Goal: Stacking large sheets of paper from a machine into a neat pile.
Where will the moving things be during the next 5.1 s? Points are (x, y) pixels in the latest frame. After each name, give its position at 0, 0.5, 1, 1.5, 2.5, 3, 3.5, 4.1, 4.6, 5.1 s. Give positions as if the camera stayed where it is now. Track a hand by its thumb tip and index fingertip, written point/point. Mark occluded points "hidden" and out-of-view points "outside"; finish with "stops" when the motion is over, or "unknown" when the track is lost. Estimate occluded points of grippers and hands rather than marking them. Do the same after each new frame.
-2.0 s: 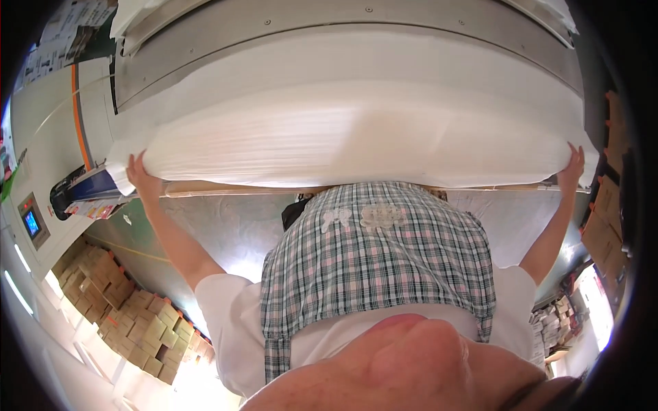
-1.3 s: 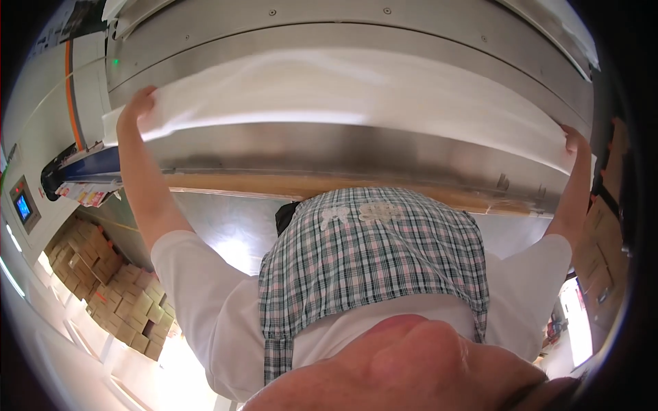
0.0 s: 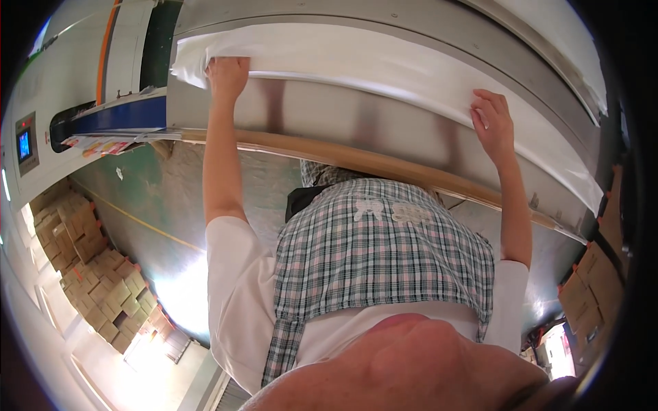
long white bundle of paper sheets: (380, 64) (359, 56) (386, 93) (403, 82) (426, 93) (415, 95) (308, 101) (193, 101) (65, 107) (65, 107)
left hand: (246, 55)/(240, 51) (178, 52)/(169, 48) (219, 75)/(216, 72) (234, 62)/(225, 58) (266, 63)/(252, 60) (272, 65)/(259, 63) (248, 98)/(238, 85) (250, 105)/(243, 96) (229, 77)/(230, 68) outside
right hand: (478, 111)/(479, 106) (435, 90)/(433, 85) (451, 112)/(450, 99) (550, 143)/(553, 130) (594, 153)/(593, 153) (573, 132)/(571, 132) (514, 146)/(507, 129) (336, 102)/(331, 83) (407, 30)/(412, 30) (406, 38)/(409, 39)

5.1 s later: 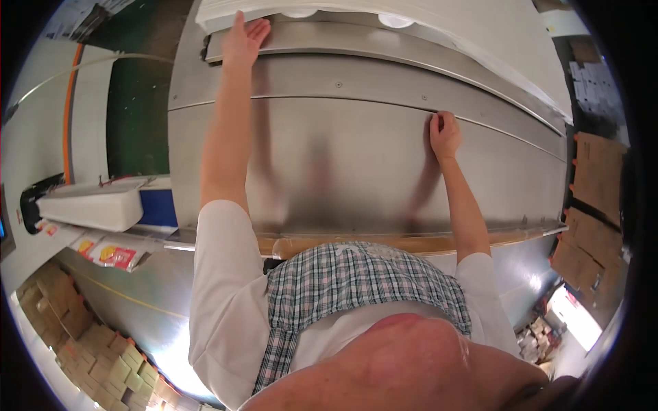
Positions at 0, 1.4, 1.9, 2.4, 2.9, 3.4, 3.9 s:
long white bundle of paper sheets: hidden (361, 19) (355, 21) (359, 23) (356, 25) (375, 29) (404, 41)
left hand: (240, 16)/(248, 19) outside (188, 9)/(195, 8) (303, 8)/outside (305, 37)/(305, 5) (268, 39)/outside (212, 73)/(209, 32)
right hand: (436, 116)/(438, 116) (438, 119)/(441, 121) (434, 115)/(436, 118) (432, 117)/(434, 118) (393, 41)/(392, 34) (425, 21)/(433, 17) (544, 112)/(538, 79)

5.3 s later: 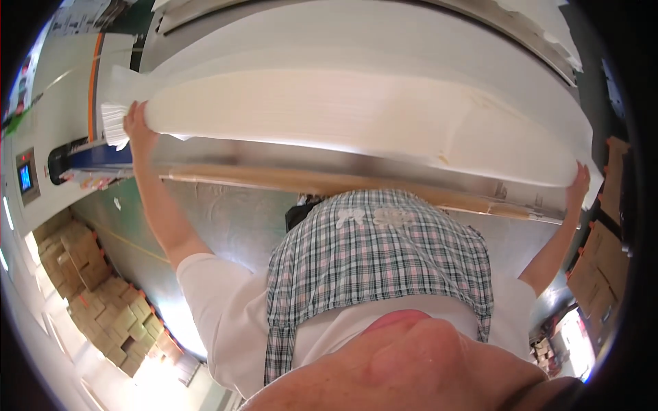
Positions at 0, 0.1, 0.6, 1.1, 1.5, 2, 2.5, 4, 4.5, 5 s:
long white bundle of paper sheets: (365, 111) (359, 121) (359, 121) (352, 95) (327, 69) (327, 69) (275, 58) (282, 113) (319, 102) (346, 102)
left hand: (158, 120)/(145, 101) (162, 131)/(150, 112) (155, 141)/(156, 112) (173, 85)/(181, 76) (282, 122)/(288, 111) (188, 133)/(190, 122) (136, 135)/(138, 125) (141, 126)/(143, 131) (164, 123)/(165, 121) (196, 116)/(193, 114)
right hand: (571, 174)/(579, 160) (565, 168)/(573, 154) (575, 162)/(569, 139) (575, 141)/(565, 120) (464, 65)/(455, 51) (243, 82)/(217, 66) (152, 96)/(149, 90) (259, 126)/(250, 113) (483, 121)/(485, 116) (522, 134)/(523, 127)

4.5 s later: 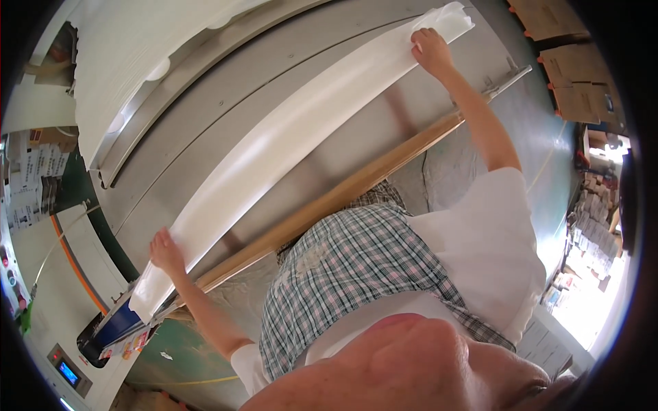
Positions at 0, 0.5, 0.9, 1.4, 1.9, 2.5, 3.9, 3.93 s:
long white bundle of paper sheets: (288, 132) (318, 110) (325, 102) (308, 115) (324, 100) (317, 112) (269, 223) (269, 221)
left hand: (163, 231)/(162, 231) (191, 203)/(186, 206) (190, 206)/(185, 210) (188, 203)/(183, 207) (189, 204)/(184, 209) (192, 203)/(185, 208) (251, 254)/(240, 250) (251, 245)/(240, 241)
right hand: (418, 44)/(417, 39) (447, 34)/(444, 28) (459, 20)/(460, 9) (474, 13)/(476, 15) (465, 13)/(467, 16) (437, 9)/(439, 8) (373, 148)/(343, 133) (375, 148)/(345, 132)

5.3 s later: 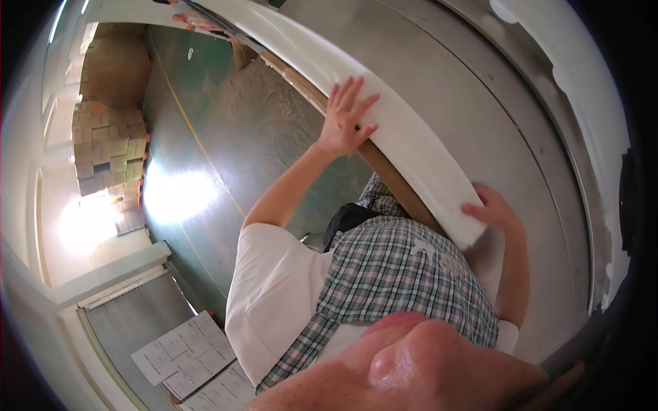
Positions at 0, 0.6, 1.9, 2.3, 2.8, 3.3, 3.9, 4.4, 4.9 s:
long white bundle of paper sheets: (355, 95) outside outside outside outside outside outside hidden hidden
long white bundle of paper sheets: hidden hidden hidden hidden outside (506, 5) (543, 55) (580, 127) (584, 150)
left hand: (379, 120)/(379, 95) (373, 146)/(379, 127) outside outside outside outside outside outside outside
right hand: (466, 208)/(467, 194) (458, 103)/(462, 99) (511, 147)/(514, 149) (510, 140)/(512, 144) (508, 140)/(510, 143) (509, 52)/(513, 52) (574, 83)/(583, 96) (604, 278)/(617, 252) unknown

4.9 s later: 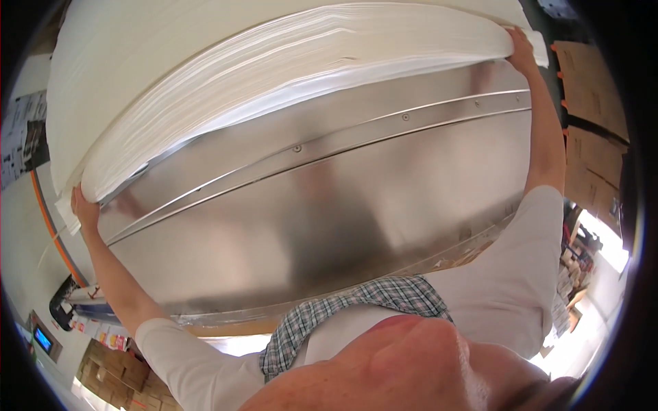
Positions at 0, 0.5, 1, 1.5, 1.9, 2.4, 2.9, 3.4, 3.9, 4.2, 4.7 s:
long white bundle of paper sheets: (288, 64) (271, 158) (320, 287) (315, 272) (299, 223) (276, 262) (229, 222) (196, 268) (237, 270) (261, 264) (308, 240)
left hand: (93, 197)/(79, 181) (68, 242)/(49, 237) (154, 309)/(138, 303) (149, 310)/(138, 285) (137, 267)/(141, 255) (265, 287)/(259, 280) (144, 276)/(128, 271) (106, 284)/(97, 281) (148, 267)/(149, 264) (128, 292)/(129, 290) (152, 280)/(147, 275)
right hand: (507, 50)/(506, 26) (555, 87)/(562, 67) (517, 192)/(524, 179) (520, 183)/(515, 163) (521, 137)/(509, 131) (338, 203)/(326, 194) (251, 275)/(234, 272) (216, 280)/(205, 281) (273, 269)/(245, 263) (335, 250)/(313, 244) (464, 172)/(465, 157)

